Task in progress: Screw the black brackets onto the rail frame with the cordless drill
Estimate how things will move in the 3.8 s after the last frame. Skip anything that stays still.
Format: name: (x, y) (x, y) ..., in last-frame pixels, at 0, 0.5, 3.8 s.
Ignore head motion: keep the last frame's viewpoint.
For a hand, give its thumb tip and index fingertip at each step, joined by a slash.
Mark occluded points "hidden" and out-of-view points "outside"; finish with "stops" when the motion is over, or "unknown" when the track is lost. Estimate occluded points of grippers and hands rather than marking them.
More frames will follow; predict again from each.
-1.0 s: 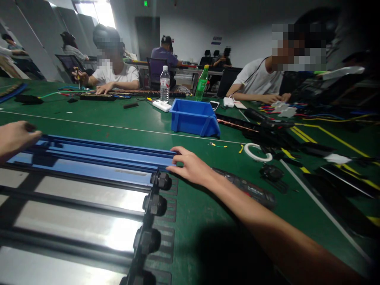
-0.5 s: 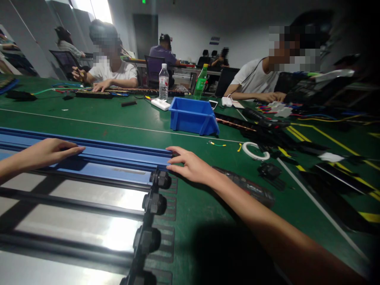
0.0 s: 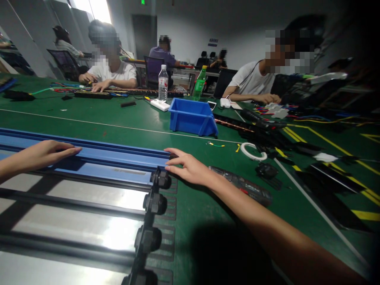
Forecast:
left hand: (79, 152)/(79, 151) (79, 153)/(81, 152) (37, 194)/(49, 181)
right hand: (168, 168)/(165, 169) (168, 167)/(167, 171) outside

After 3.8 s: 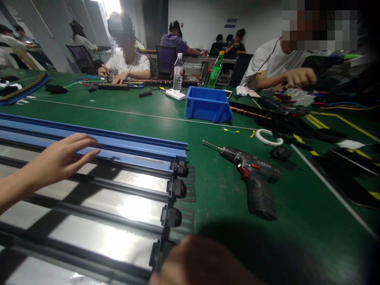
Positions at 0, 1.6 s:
left hand: (101, 154)/(103, 149) (154, 199)/(151, 201)
right hand: (171, 264)/(161, 245) (175, 199)/(170, 184)

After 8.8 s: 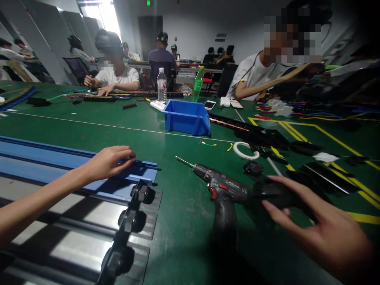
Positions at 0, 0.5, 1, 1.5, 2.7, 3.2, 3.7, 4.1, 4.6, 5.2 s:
left hand: (133, 162)/(135, 160) (146, 157)/(147, 157) (147, 159)/(148, 160) (154, 182)/(164, 165) (153, 182)/(162, 166) (155, 182)/(163, 166) (154, 170)/(162, 165) (156, 169)/(161, 166) (177, 212)/(173, 207) (145, 144)/(141, 150)

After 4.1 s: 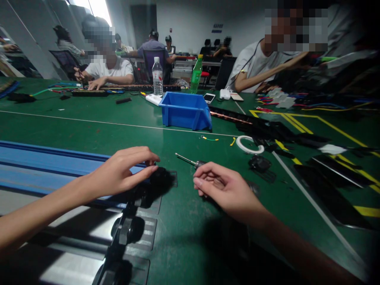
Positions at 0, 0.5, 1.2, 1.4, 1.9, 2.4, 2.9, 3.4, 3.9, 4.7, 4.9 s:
black and red cordless drill: (230, 187) (230, 187) (230, 187) (230, 187) (230, 187) (230, 187) (230, 187) (231, 187) (271, 170) (218, 168) (217, 170)
small screw: hidden (178, 210) hidden hidden hidden hidden hidden hidden hidden (148, 154) (150, 152)
left hand: (153, 170)/(159, 165) (181, 221)/(175, 214) (139, 141)/(135, 148) (138, 143)/(134, 149) (140, 145)/(138, 148) (141, 148)/(140, 149) (142, 148)/(144, 146) (144, 150)/(146, 147) (141, 150)/(144, 148) (148, 152)/(147, 151) (148, 153)/(147, 152)
right hand: (195, 179)/(196, 179) (176, 219)/(179, 201) (169, 198)/(157, 177) (177, 199)/(163, 179) (169, 185)/(162, 178) (163, 199)/(158, 170) (214, 183)/(222, 190) (221, 209)/(242, 224) (271, 205)/(269, 192) (221, 161)/(210, 179) (218, 165)/(208, 179)

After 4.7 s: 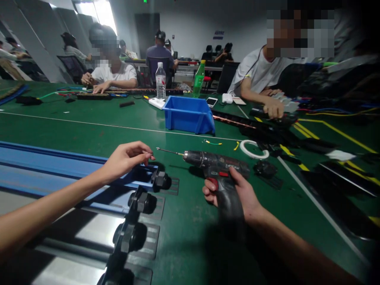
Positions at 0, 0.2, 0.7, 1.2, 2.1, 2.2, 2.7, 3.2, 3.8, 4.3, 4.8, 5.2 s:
black and red cordless drill: (223, 173) (222, 175) (221, 176) (222, 178) (234, 190) (234, 189) (232, 188) stops
small screw: (152, 158) (153, 156) (152, 156) (153, 157) (164, 168) stops
left hand: (152, 156)/(151, 155) (152, 157)/(151, 156) (152, 158)/(151, 157) (153, 160)/(153, 158) (159, 181)/(157, 163) (160, 180)/(157, 163) (160, 180)/(156, 167) (157, 189)/(161, 166) (157, 187)/(162, 168) stops
right hand: (227, 166)/(214, 185) (223, 171)/(213, 184) (220, 182)/(215, 193) (221, 185)/(212, 194) (235, 198)/(228, 202) (235, 197)/(228, 201) (236, 197)/(228, 205) (234, 196)/(226, 201) stops

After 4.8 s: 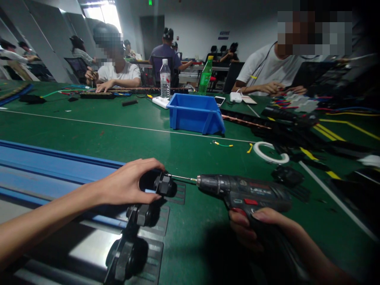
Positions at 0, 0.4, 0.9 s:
left hand: (160, 196)/(165, 174) (159, 195)/(165, 174) (167, 189)/(153, 183)

